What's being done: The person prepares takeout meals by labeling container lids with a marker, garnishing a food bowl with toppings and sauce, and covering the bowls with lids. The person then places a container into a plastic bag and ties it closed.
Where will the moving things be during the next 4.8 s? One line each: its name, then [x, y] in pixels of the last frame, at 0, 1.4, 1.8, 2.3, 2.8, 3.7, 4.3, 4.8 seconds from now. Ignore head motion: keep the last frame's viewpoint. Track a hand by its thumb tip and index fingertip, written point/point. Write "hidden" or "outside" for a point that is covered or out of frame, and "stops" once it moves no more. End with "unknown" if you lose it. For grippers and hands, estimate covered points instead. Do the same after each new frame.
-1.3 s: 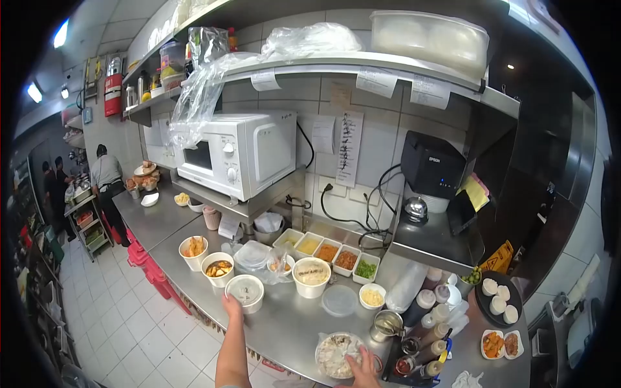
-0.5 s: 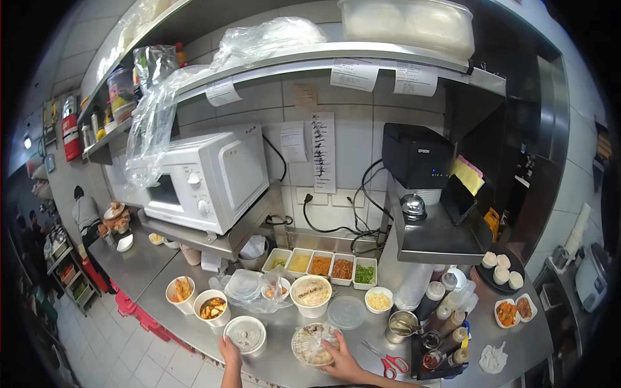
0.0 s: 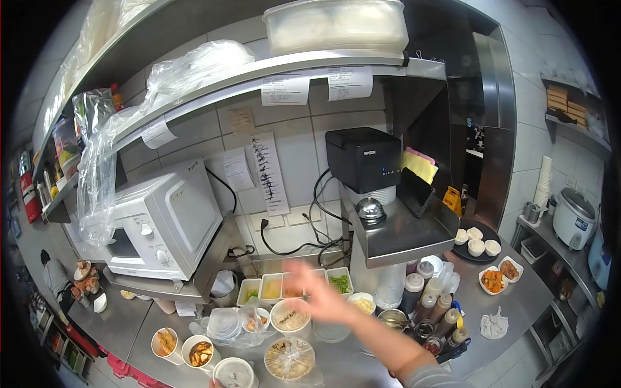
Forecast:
paper bowl of orange fried food: [166, 344] [166, 344] [166, 344] [163, 345] [240, 368] [353, 370] stops
clear round plastic lid: [332, 329] [332, 329] [332, 329] [336, 332] [376, 362] [356, 369] stops
left hand: [217, 382]/[217, 381] [191, 302]/[187, 300] [151, 321]/[141, 315] [151, 351]/[157, 356] [211, 367]/[213, 360] [342, 360]/[344, 366] [348, 359]/[346, 361] [342, 350]/[342, 352]
right hand: [288, 304]/[284, 272] [360, 375]/[357, 364] [352, 341]/[352, 341] [355, 326]/[359, 325] [373, 350]/[370, 350] [370, 356]/[368, 344] [357, 362]/[362, 342] [356, 357]/[362, 339]

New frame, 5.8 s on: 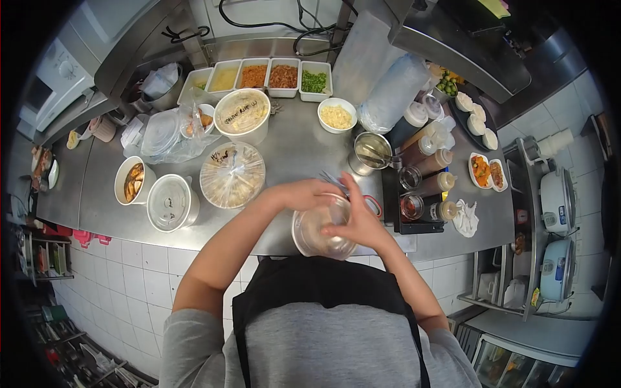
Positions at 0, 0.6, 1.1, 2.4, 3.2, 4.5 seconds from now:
paper bowl of orange fried food: [323, 229] [324, 222] [326, 221] [329, 240] [331, 234] [338, 210]
clear round plastic lid: [323, 226] [324, 219] [326, 218] [328, 238] [331, 232] [339, 210]
left hand: [333, 194]/[340, 190] [314, 199]/[317, 188] [315, 192]/[322, 188] [325, 207]/[329, 202] [313, 204]/[317, 203] [436, 240]/[440, 241]
right hand: [328, 223]/[353, 173] [329, 208]/[331, 191] [336, 193]/[331, 193] [341, 206]/[357, 174] [333, 199]/[326, 203] [448, 271]/[446, 271]

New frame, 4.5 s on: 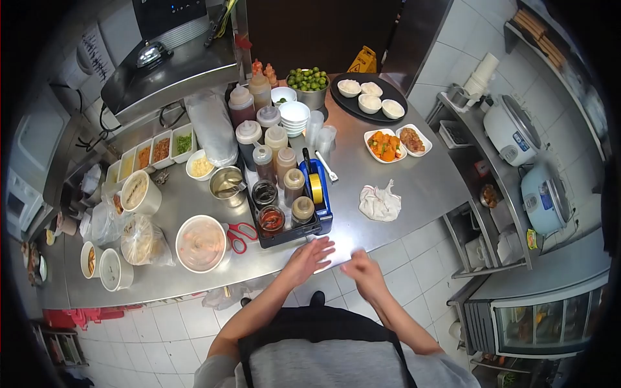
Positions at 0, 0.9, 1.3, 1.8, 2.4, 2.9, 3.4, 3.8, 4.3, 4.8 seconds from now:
paper bowl of orange fried food: [202, 243] [202, 243] [202, 243] [217, 258] [201, 252] [189, 236] [189, 236] [185, 241] [182, 242] [180, 244]
clear round plastic lid: [201, 243] [201, 243] [201, 243] [217, 258] [200, 252] [189, 236] [189, 236] [184, 241] [182, 242] [179, 243]
black marker with blue label: [307, 158] hidden hidden hidden [313, 159] [244, 204] [203, 203] [202, 216] stops
black marker cap: hidden hidden hidden hidden hidden [217, 236] [168, 270] [162, 259] [169, 266] [168, 267]
left hand: [315, 240]/[329, 239] [299, 235]/[304, 228] [182, 213]/[181, 211] [199, 236]/[209, 238] [180, 243]/[188, 240] [222, 237]/[214, 222] [172, 260]/[176, 266] [174, 253]/[166, 260] [182, 258]/[176, 267] [181, 259]/[175, 268]
right hand: [340, 269]/[343, 270] [337, 299]/[336, 296] [224, 282]/[227, 284] [229, 262]/[225, 251] [305, 168]/[311, 156] [195, 201]/[211, 221] [187, 167]/[170, 201] [176, 231]/[177, 226] [176, 243]/[184, 237] [178, 240]/[187, 235]

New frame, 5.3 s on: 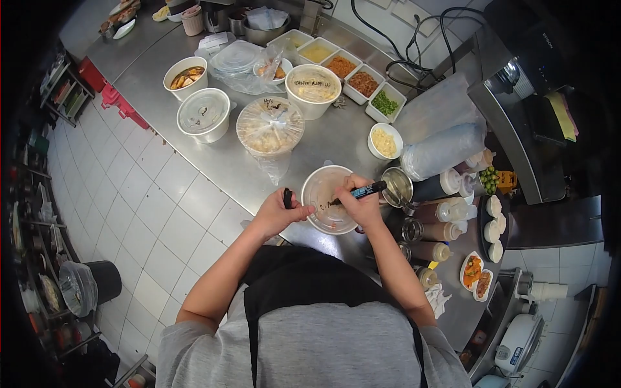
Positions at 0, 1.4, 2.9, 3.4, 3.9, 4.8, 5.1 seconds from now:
white paper bowl with marked lid: [204, 114] [204, 114] [204, 114] [204, 114] [204, 114] [213, 106] [228, 89]
paper bowl of orange fried food: [332, 200] [334, 202] [275, 100] stops
clear round plastic lid: [332, 199] [333, 201] [276, 93] stops
black marker with blue label: [361, 192] [369, 190] [438, 263] [427, 275] [467, 288] [461, 247] [462, 248]
black marker cap: [287, 198] [288, 200] hidden [409, 248] hidden hidden hidden
left hand: [313, 210]/[292, 203] [313, 211]/[293, 205] [324, 149]/[329, 180] [425, 236]/[402, 242] [427, 253]/[432, 240] [192, 107]/[197, 107] [186, 93]/[185, 101]
right hand: [338, 191]/[349, 198] [349, 186]/[361, 196] [448, 263]/[431, 247] [431, 278]/[424, 268] [467, 280]/[460, 272] [462, 242]/[460, 252] [459, 243]/[458, 250]

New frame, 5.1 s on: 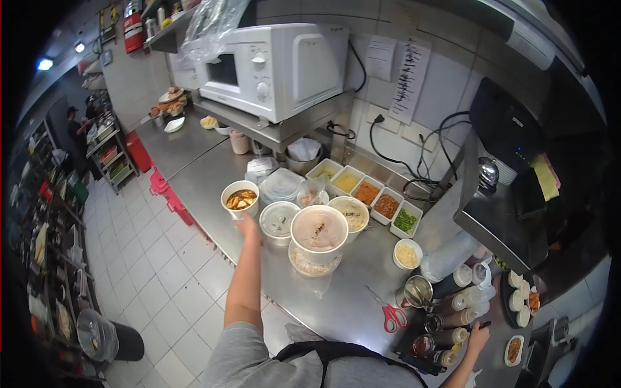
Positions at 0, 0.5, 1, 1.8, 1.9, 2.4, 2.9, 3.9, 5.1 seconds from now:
paper bowl of tofu in brown sauce: [241, 199] [237, 215] [311, 314] [369, 284] [369, 284] [369, 284] [369, 284] [368, 283] [369, 321]
left hand: [240, 212]/[238, 218] [229, 221]/[231, 221] [283, 316]/[291, 307] [336, 300]/[344, 291] [335, 300]/[344, 292] [333, 300]/[342, 295] [333, 300]/[342, 296] [346, 284]/[346, 278] [351, 315]/[358, 303]
right hand: [478, 322]/[478, 328] [477, 330]/[477, 334] [467, 323]/[469, 328] [403, 256]/[403, 256] [404, 256]/[404, 256] [406, 254]/[406, 255] [378, 267]/[377, 267] [372, 287]/[371, 285] [424, 354]/[427, 354]

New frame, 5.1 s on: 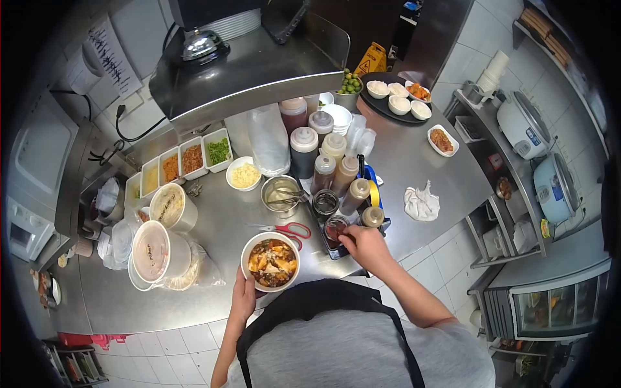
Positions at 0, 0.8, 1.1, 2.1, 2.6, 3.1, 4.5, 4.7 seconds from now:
paper bowl of tofu in brown sauce: [271, 262] [298, 254] [298, 254] [236, 220] stops
small metal sauce spoon: [340, 233] [322, 245] [314, 249] hidden hidden hidden hidden hidden
left hand: [250, 276]/[246, 260] [276, 262]/[274, 248] [273, 260]/[275, 250] [218, 236]/[223, 245] unknown
right hand: [343, 240]/[348, 235] [353, 251]/[349, 248] [350, 254]/[345, 252] [424, 190]/[432, 182] unknown

